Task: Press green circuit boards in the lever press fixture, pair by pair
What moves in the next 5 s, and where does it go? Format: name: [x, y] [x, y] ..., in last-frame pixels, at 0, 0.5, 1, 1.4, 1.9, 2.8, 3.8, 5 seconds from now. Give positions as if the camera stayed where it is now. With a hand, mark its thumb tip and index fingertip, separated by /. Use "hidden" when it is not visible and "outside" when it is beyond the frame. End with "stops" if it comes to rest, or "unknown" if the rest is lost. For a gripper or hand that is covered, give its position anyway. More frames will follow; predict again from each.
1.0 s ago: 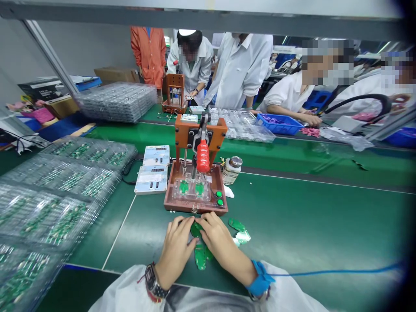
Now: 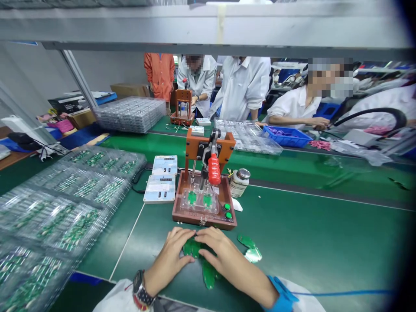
red-handled press lever: [214, 171] [214, 171] [214, 171] [214, 171] [214, 172] [215, 110] stops
green circuit board: [187, 248] [189, 248] [189, 248] [189, 249] [189, 248] [188, 248] [180, 233] [199, 203]
green circuit board: [196, 248] [197, 247] [198, 247] [198, 247] [197, 247] [197, 246] [189, 230] [208, 204]
left hand: [193, 256]/[198, 232] [196, 260]/[201, 236] [198, 259]/[201, 238] [198, 260]/[201, 239] [197, 260]/[200, 239] [195, 259]/[199, 239] [187, 239]/[189, 229] [206, 205]/[211, 196]
right hand: [201, 250]/[192, 240] [216, 187]/[212, 168] [209, 183]/[208, 166] [208, 184]/[207, 167] [208, 182]/[208, 167] [232, 181]/[229, 182] [193, 203]/[184, 197] [252, 197]/[242, 195]

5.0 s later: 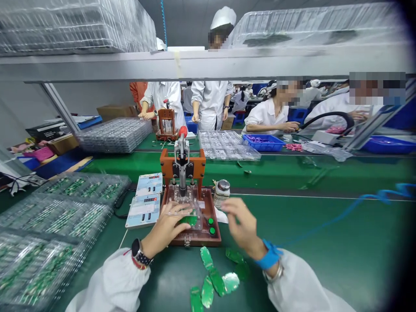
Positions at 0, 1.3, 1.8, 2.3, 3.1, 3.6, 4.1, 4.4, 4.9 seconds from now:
red-handled press lever: [183, 132] [183, 132] [183, 132] [183, 132] [184, 132] [184, 126] [178, 191] [181, 196] [181, 195]
green circuit board: [182, 222] hidden hidden [175, 220] [176, 216] stops

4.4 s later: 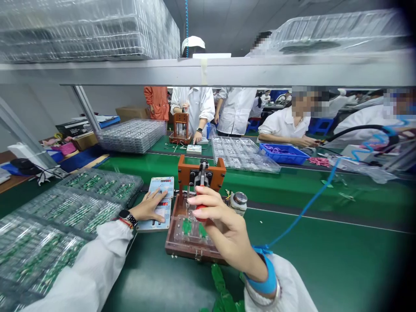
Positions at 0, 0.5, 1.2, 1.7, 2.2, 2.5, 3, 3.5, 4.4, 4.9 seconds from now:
red-handled press lever: [202, 211] [201, 209] [201, 209] [202, 202] [202, 202] [202, 202] [202, 202] [202, 202] [202, 202] [201, 206]
green circuit board: [218, 277] [218, 277] [218, 277] [218, 279] [192, 301] [184, 290] [184, 296] [185, 297] [184, 299] hidden
green circuit board: [230, 306] [230, 306] [230, 306] [230, 306] [211, 280] [199, 298] [199, 295] [199, 298] [195, 296] hidden
green circuit board: outside outside outside outside [223, 311] [226, 310] [229, 308] [219, 310] [220, 306] [220, 306]
left hand: [166, 222]/[169, 193] [159, 223]/[163, 194] [155, 226]/[164, 196] [171, 303]/[179, 280] outside/[196, 278] [181, 302]/[188, 268] outside/[198, 276] outside/[206, 283] outside/[200, 283] unknown
right hand: [204, 218]/[192, 218] [202, 219]/[197, 218] [202, 218]/[197, 219] [228, 267]/[220, 271] [213, 283]/[204, 268] [205, 289]/[187, 287] [239, 292]/[227, 292] outside/[210, 297] [201, 225]/[196, 205] [194, 219]/[192, 207]

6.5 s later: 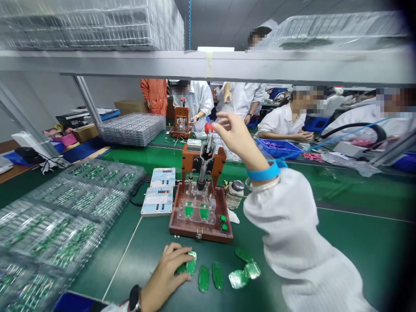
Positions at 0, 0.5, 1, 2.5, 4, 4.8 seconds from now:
green circuit board: [181, 268] [181, 266] [180, 264] [198, 213] [191, 209] [190, 212]
green circuit board: [191, 263] [191, 262] [189, 257] [205, 213] stops
left hand: [192, 278]/[195, 261] [190, 275]/[193, 261] [188, 269]/[188, 261] [202, 220]/[203, 204] [190, 214]/[198, 208] [191, 223]/[196, 205]
right hand: [216, 124]/[218, 121] [200, 221]/[198, 212] [189, 217]/[182, 209] [243, 190]/[235, 189] [205, 220]/[199, 212] [222, 206]/[213, 198]

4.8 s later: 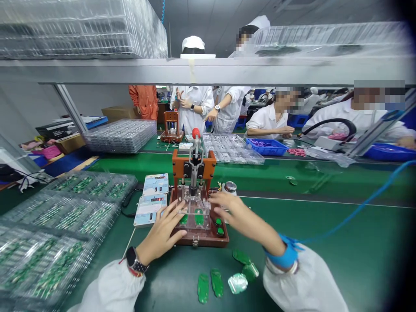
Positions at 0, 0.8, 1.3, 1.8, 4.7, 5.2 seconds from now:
red-handled press lever: [196, 133] [195, 184] [196, 192] [199, 195] hidden hidden
left hand: [186, 230]/[190, 210] [160, 209]/[161, 192] [160, 220]/[163, 190] unknown
right hand: [215, 209]/[206, 202] [196, 184]/[185, 173] [195, 203]/[192, 203] [200, 200]/[195, 203] unknown

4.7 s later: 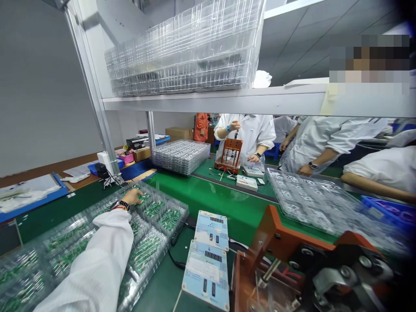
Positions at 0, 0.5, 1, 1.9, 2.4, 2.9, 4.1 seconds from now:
red-handled press lever: hidden hidden outside outside outside [324, 190] [324, 190]
green circuit board: hidden hidden [141, 195] outside stops

